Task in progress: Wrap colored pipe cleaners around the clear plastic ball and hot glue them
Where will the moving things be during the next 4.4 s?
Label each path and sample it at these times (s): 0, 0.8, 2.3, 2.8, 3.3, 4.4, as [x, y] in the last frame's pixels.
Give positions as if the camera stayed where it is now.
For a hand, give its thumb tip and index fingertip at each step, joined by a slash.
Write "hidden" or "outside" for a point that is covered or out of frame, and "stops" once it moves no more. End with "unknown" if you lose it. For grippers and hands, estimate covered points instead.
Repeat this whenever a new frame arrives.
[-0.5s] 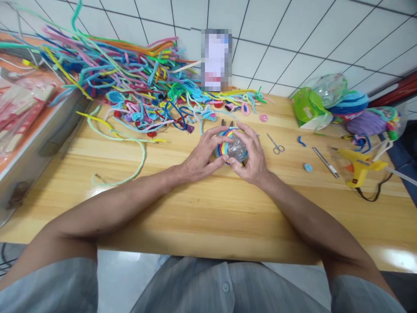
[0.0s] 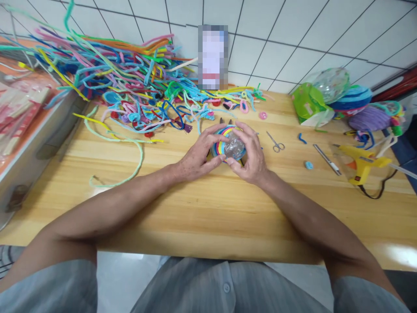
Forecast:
left hand: [225, 160]/[230, 141] [221, 154]/[228, 143] stops

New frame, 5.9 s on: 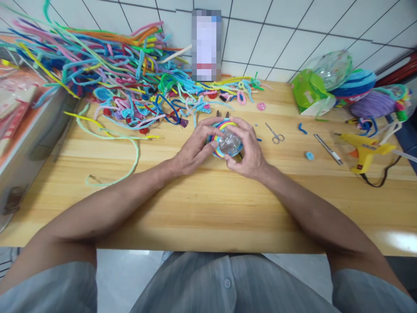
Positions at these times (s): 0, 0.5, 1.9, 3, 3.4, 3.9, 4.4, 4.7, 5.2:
left hand: [216, 146]/[224, 136] [216, 146]/[224, 136] [217, 147]/[224, 139] [218, 151]/[225, 138] [218, 150]/[224, 137] [219, 154]/[224, 136] stops

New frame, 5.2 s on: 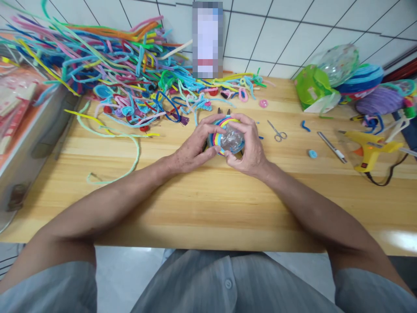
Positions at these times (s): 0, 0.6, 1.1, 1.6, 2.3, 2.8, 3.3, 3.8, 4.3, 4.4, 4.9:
left hand: [220, 153]/[227, 134] [217, 142]/[224, 135] [218, 143]/[225, 137] [218, 146]/[226, 138] [219, 145]/[226, 137] [218, 146]/[226, 135] [219, 145]/[227, 136] [220, 146]/[228, 139] [221, 152]/[227, 135] stops

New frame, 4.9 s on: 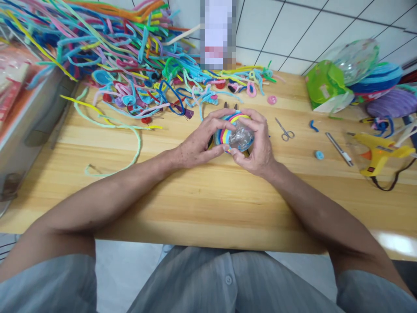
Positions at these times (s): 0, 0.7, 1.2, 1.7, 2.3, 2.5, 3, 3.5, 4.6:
right hand: [227, 153]/[239, 120] [231, 150]/[241, 126] [237, 146]/[240, 127] [235, 147]/[240, 126] [245, 138]/[251, 111] [253, 132]/[258, 122] [248, 151]/[258, 130] [235, 153]/[252, 124] [235, 153]/[251, 125]

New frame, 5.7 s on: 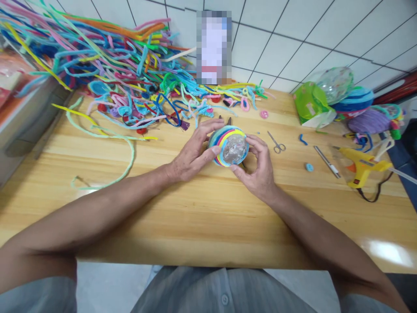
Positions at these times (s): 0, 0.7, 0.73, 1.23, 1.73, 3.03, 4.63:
yellow hot glue gun: [364, 165] [364, 165] [364, 165] [364, 165] [364, 165] [364, 165] [399, 153]
left hand: [219, 152]/[226, 127] [226, 159]/[228, 127] [226, 159]/[229, 127] [226, 156]/[226, 129] [227, 163]/[229, 128] [224, 155]/[227, 127] [226, 163]/[225, 127]
right hand: [230, 165]/[245, 140] [236, 163]/[243, 138] [237, 162]/[243, 137] [238, 163]/[246, 138] [239, 162]/[246, 137] outside [379, 150]/[373, 150]

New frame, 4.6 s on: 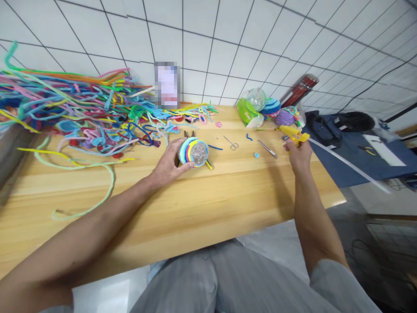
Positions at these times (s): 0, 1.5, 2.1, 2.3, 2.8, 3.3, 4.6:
yellow hot glue gun: [294, 135] [228, 137] [231, 148] [231, 150] [230, 145] stops
right hand: [287, 135]/[286, 136] [223, 146]/[223, 146] [217, 154]/[224, 148] [220, 153]/[224, 148] [220, 149]/[224, 146] stops

